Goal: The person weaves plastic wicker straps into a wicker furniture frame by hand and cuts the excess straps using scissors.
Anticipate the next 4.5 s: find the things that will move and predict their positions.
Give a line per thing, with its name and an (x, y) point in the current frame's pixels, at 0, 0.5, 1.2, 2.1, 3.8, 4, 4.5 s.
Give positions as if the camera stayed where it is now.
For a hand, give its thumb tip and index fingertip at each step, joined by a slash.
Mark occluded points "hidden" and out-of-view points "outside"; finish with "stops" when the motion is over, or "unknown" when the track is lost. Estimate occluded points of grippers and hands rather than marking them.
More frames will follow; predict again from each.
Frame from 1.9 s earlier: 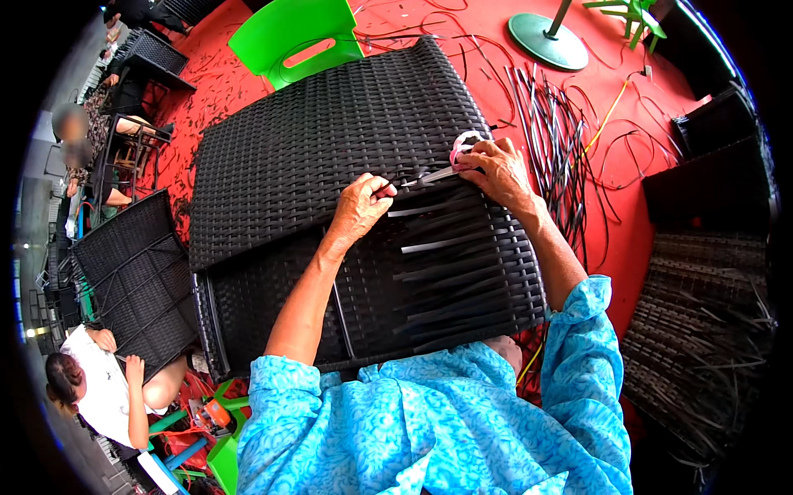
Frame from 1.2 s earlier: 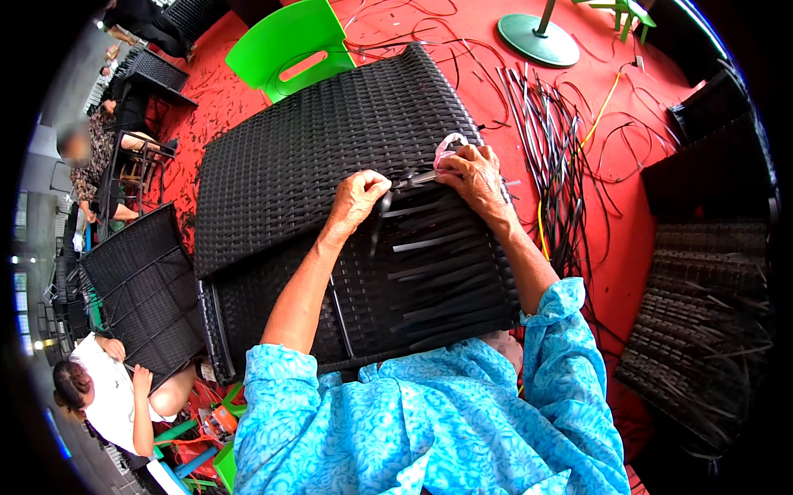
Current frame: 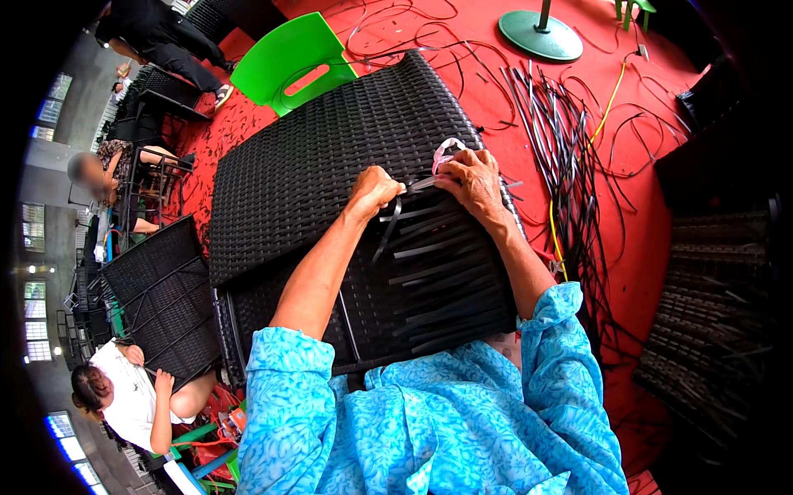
black plastic wicker strap: (394, 215) (399, 210) (414, 189) (423, 187) hidden (428, 197) (414, 186)
left hand: (402, 184)/(387, 194) (397, 188)/(395, 179) (408, 184)/(404, 177) (408, 175)/(406, 179) (409, 183)/(408, 183) (414, 189)/(416, 189) (404, 185)/(413, 182)
right hand: (440, 180)/(443, 167) (435, 180)/(435, 171) (418, 184)/(422, 179) (422, 178)/(427, 175) (424, 178)/(433, 170) (439, 180)/(443, 175) (429, 179)/(434, 177)

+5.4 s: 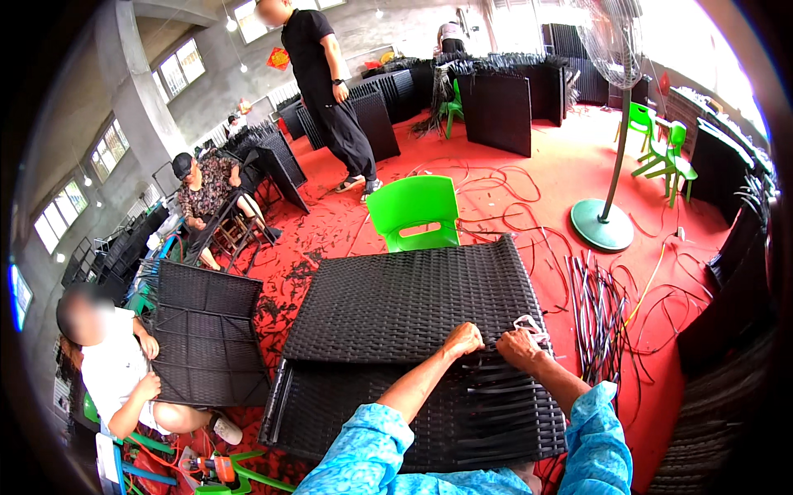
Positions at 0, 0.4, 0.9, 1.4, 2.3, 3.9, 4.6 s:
black plastic wicker strap: (487, 351) (483, 353) (484, 348) (464, 365) (466, 359) (562, 335) (531, 347)
left hand: (481, 344)/(479, 344) (480, 343)/(479, 344) (478, 345)/(477, 345) (473, 344)/(471, 342) (476, 338)/(474, 338) (455, 332)/(458, 323) (473, 370)/(472, 340)
right hand: (502, 345)/(505, 345) (497, 345)/(500, 344) (498, 345)/(500, 342) (491, 345)/(498, 346) (490, 352)/(495, 340) (661, 323)/(657, 327) (526, 344)/(525, 323)

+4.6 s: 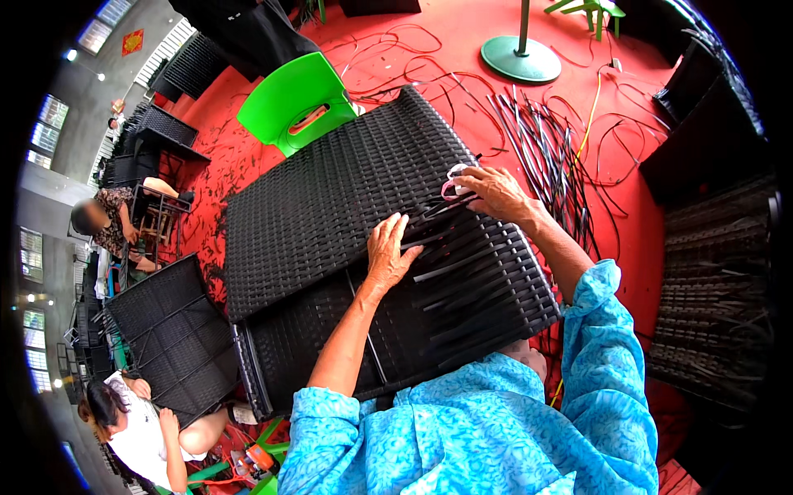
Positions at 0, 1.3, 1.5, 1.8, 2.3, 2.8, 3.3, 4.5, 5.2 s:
pink-handled scissors: (456, 189) (539, 217) (541, 221) (552, 225) (611, 196) (575, 244) (546, 245) (491, 213) (488, 191)
black plastic wicker strap: (436, 215) (436, 215) (436, 215) (493, 218) (460, 199) (460, 193) (462, 193) (451, 179) (455, 209)
left hand: (419, 247)/(404, 213) (446, 241)/(416, 204) (457, 238)/(432, 199) (453, 240)/(437, 194) (441, 206)/(440, 198) (439, 201)/(441, 194) (449, 199)/(444, 191) (426, 179)/(423, 178) (443, 206)/(441, 197)
right hand: (468, 199)/(457, 175) (544, 221)/(533, 211) (553, 219)/(543, 219) (561, 229)/(558, 227) (613, 205)/(615, 198) (570, 250)/(567, 235) (546, 248)/(539, 250) (517, 228)/(508, 212) (505, 200)/(511, 195)

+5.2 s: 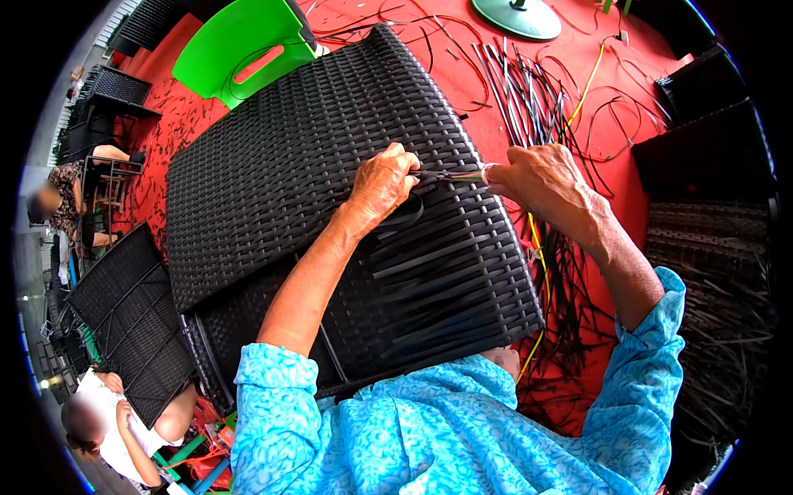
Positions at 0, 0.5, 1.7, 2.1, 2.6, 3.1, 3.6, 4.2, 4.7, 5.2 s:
pink-handled scissors: (478, 176) (462, 164) (445, 168) (482, 163) stops
black plastic wicker strap: (428, 177) (419, 196) (413, 140) (427, 179) (397, 188) (410, 190) (419, 177) (414, 203) (419, 182) (496, 151)
left hand: (415, 176)/(413, 165) (415, 174)/(413, 168) (399, 157)/(395, 157) (417, 190)/(408, 186) (332, 194)/(329, 173) (390, 218)/(397, 164) (403, 174)/(401, 167) (411, 176)/(407, 173) (407, 175)/(407, 160) (375, 179)/(370, 163)
right hand: (496, 184)/(504, 178) (492, 161)/(492, 154) (452, 168)/(463, 157) (473, 157)/(450, 143) (468, 158)/(456, 157) (427, 182)/(413, 171) (448, 187)/(448, 174) (446, 189)/(446, 178) (440, 177)/(445, 174) (587, 125)/(582, 127)

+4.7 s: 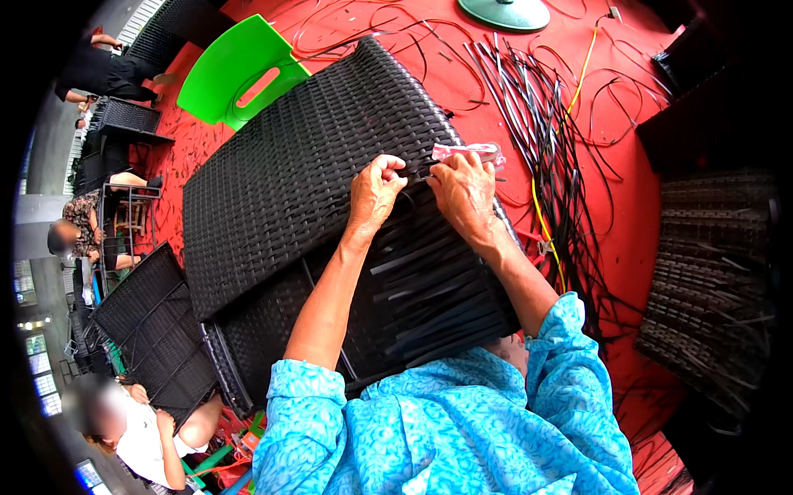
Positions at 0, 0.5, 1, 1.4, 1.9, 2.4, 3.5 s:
pink-handled scissors: (461, 155) (461, 155) (461, 155) (461, 155) (461, 155) (461, 155) (536, 218)
black plastic wicker strap: (414, 183) (485, 145) (506, 147) (502, 131) (502, 145) (448, 158) (467, 153)
left hand: (404, 177)/(403, 164) (372, 184)/(367, 170) (411, 198)/(395, 198) (419, 225)/(417, 222) (369, 200)/(370, 197) (395, 187)/(392, 177) (474, 198)/(453, 160)
right hand: (434, 176)/(439, 173) (578, 108)/(573, 111) (623, 91)/(619, 91) (611, 103)/(606, 99) (648, 110)/(646, 108) (509, 160)/(510, 159) (556, 238)/(551, 230)

